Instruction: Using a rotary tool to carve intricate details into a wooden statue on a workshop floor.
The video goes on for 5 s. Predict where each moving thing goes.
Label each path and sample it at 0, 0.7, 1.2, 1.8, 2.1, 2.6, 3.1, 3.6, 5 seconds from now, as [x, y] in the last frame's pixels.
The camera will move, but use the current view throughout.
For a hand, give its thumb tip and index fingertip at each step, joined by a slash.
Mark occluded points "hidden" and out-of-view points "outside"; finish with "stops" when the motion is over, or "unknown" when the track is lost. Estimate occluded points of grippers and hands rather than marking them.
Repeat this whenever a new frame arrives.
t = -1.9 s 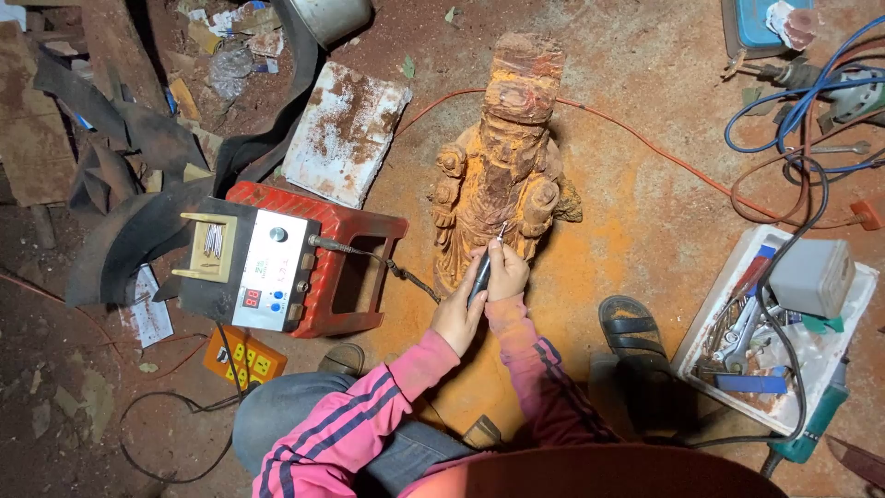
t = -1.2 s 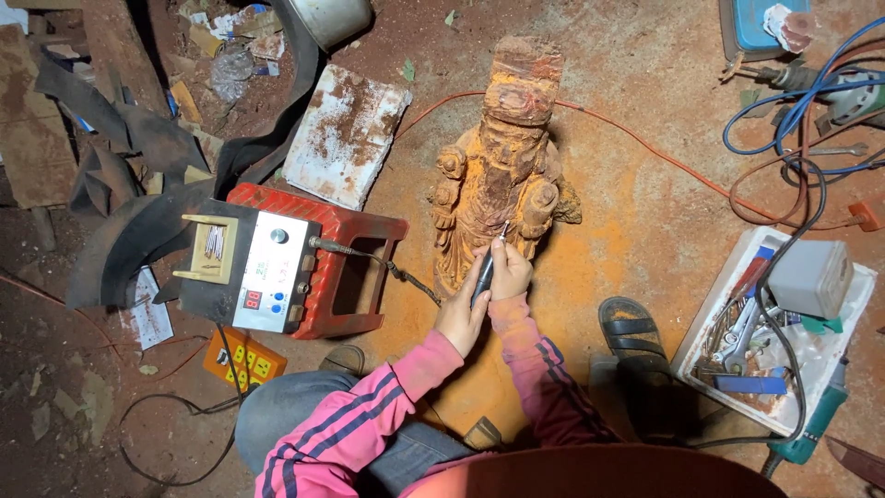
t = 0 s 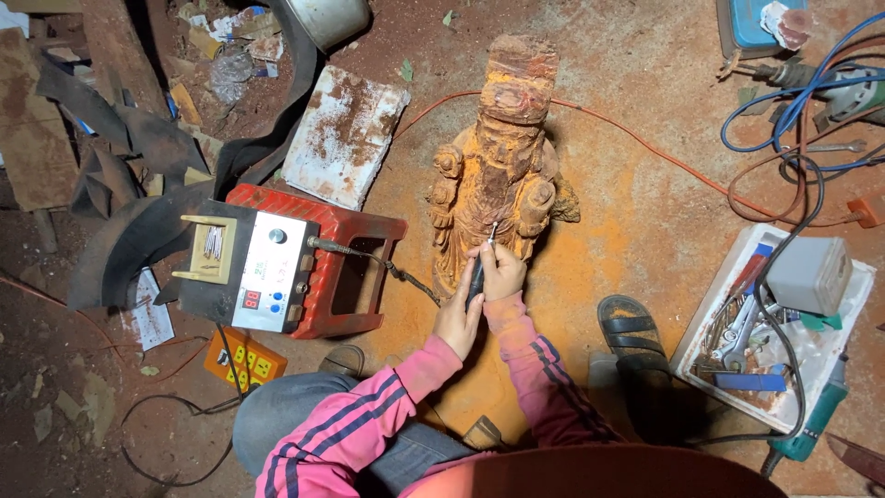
right hand: [482, 243]/[467, 254] [483, 242]/[470, 252] [473, 244]/[464, 254] [492, 233]/[481, 251] [493, 233]/[481, 250] [495, 227]/[484, 251] [493, 232]/[480, 251] stops

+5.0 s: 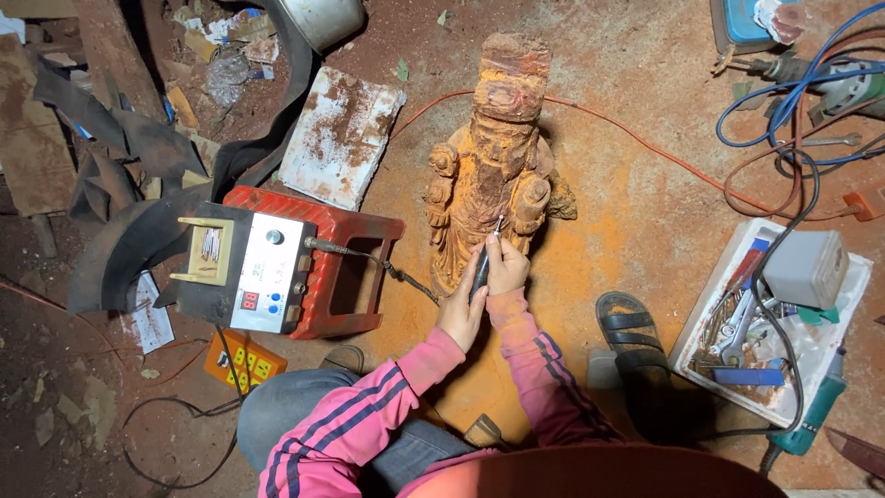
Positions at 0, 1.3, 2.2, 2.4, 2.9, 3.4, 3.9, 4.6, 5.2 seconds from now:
black rotary carving handpiece: [481, 267] [452, 267] [446, 262] [447, 261] [444, 256] [447, 251] [447, 254] stops
left hand: [483, 290]/[476, 252] [450, 286]/[447, 252] [445, 281]/[445, 247] [447, 279]/[448, 245] [444, 277]/[444, 244] [444, 271]/[442, 237] [443, 274]/[442, 240] [445, 278]/[443, 244] [447, 281]/[446, 246]
right hand: [487, 234]/[476, 249] [466, 240]/[459, 256] [456, 231]/[439, 249] [459, 231]/[441, 248] [454, 226]/[438, 243] [457, 223]/[448, 246] [463, 228]/[454, 251] [462, 229]/[456, 255] [466, 234]/[460, 256]

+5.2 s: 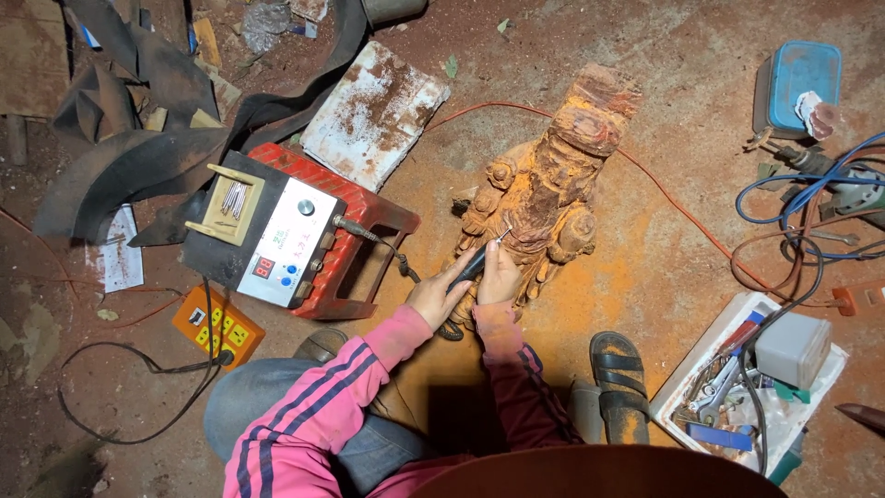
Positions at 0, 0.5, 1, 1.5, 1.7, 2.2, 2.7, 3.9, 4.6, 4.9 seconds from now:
right hand: [493, 242]/[478, 262] [490, 241]/[477, 262] [487, 236]/[473, 255] [491, 238]/[475, 257] [488, 234]/[474, 256] [498, 243]/[482, 262] [495, 238]/[480, 260] [487, 231]/[474, 254] [494, 225]/[475, 241] [494, 225]/[474, 243]

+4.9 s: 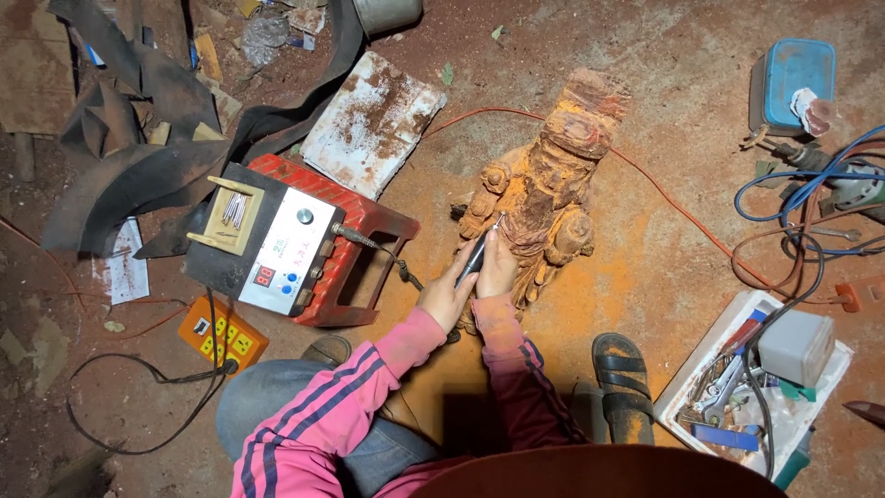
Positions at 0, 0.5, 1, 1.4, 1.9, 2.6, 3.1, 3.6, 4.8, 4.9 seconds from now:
black rotary carving handpiece: [476, 255] [476, 254] [475, 272] [470, 274] [469, 271] [481, 279] [481, 275] [490, 276] stops
left hand: [475, 276]/[474, 242] [476, 274]/[476, 239] [473, 293]/[474, 258] [470, 293]/[471, 257] [470, 289]/[470, 254] [479, 298]/[480, 261] [482, 295]/[482, 259] [488, 301]/[487, 263] stops
right hand: [489, 225]/[470, 245] [487, 226]/[471, 249] [492, 246]/[480, 267] [487, 243]/[476, 264] [483, 243]/[476, 267] [493, 247]/[480, 271] [497, 243]/[485, 269] [500, 244]/[488, 271] stops

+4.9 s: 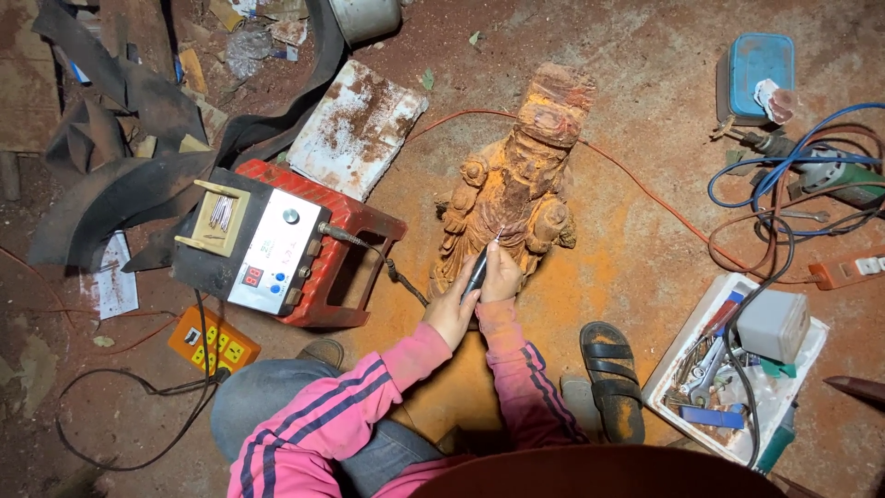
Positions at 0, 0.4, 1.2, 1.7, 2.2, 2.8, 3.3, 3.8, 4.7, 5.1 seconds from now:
black rotary carving handpiece: [477, 271] [476, 271] [480, 272] [476, 268] [473, 276] [470, 277] [459, 271] [455, 264] stops
left hand: [476, 293]/[474, 257] [478, 292]/[472, 258] [481, 291]/[477, 255] [478, 288]/[473, 254] [476, 295]/[472, 259] [472, 296]/[469, 257] [458, 289]/[459, 253] [450, 284]/[454, 249] stops
right hand: [488, 237]/[475, 264] [489, 240]/[480, 265] [489, 238]/[478, 262] [488, 238]/[479, 261] [485, 246]/[476, 268] [480, 243]/[468, 266] [477, 244]/[469, 266] [474, 241]/[463, 258] [468, 235]/[458, 254] [470, 235]/[459, 254]

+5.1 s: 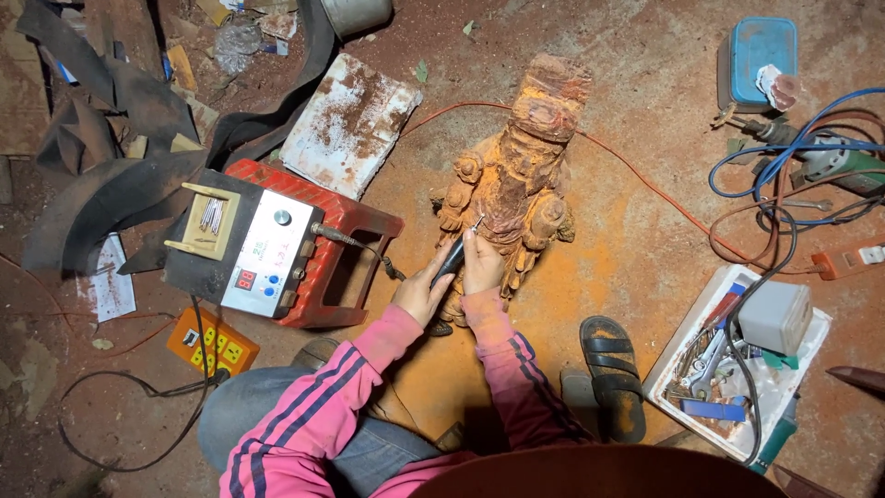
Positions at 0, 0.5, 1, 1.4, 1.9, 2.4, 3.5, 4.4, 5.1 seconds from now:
black rotary carving handpiece: [452, 257] [454, 258] [457, 256] [457, 269] [457, 262] [455, 265] [486, 268] [437, 338] [485, 302]
left hand: [451, 278]/[452, 243] [455, 275]/[455, 238] [457, 274]/[458, 240] [455, 291]/[455, 253] [452, 287]/[451, 248] [449, 289]/[450, 251] [479, 292]/[480, 255] [438, 355]/[433, 335] [482, 321]/[483, 287]
right hand: [469, 232]/[459, 252] [472, 229]/[459, 248] [475, 228]/[462, 249] [469, 236]/[455, 257] [477, 230]/[467, 246] [477, 235]/[461, 247] [499, 229]/[485, 248] [429, 305]/[428, 319] [493, 271]/[494, 289]

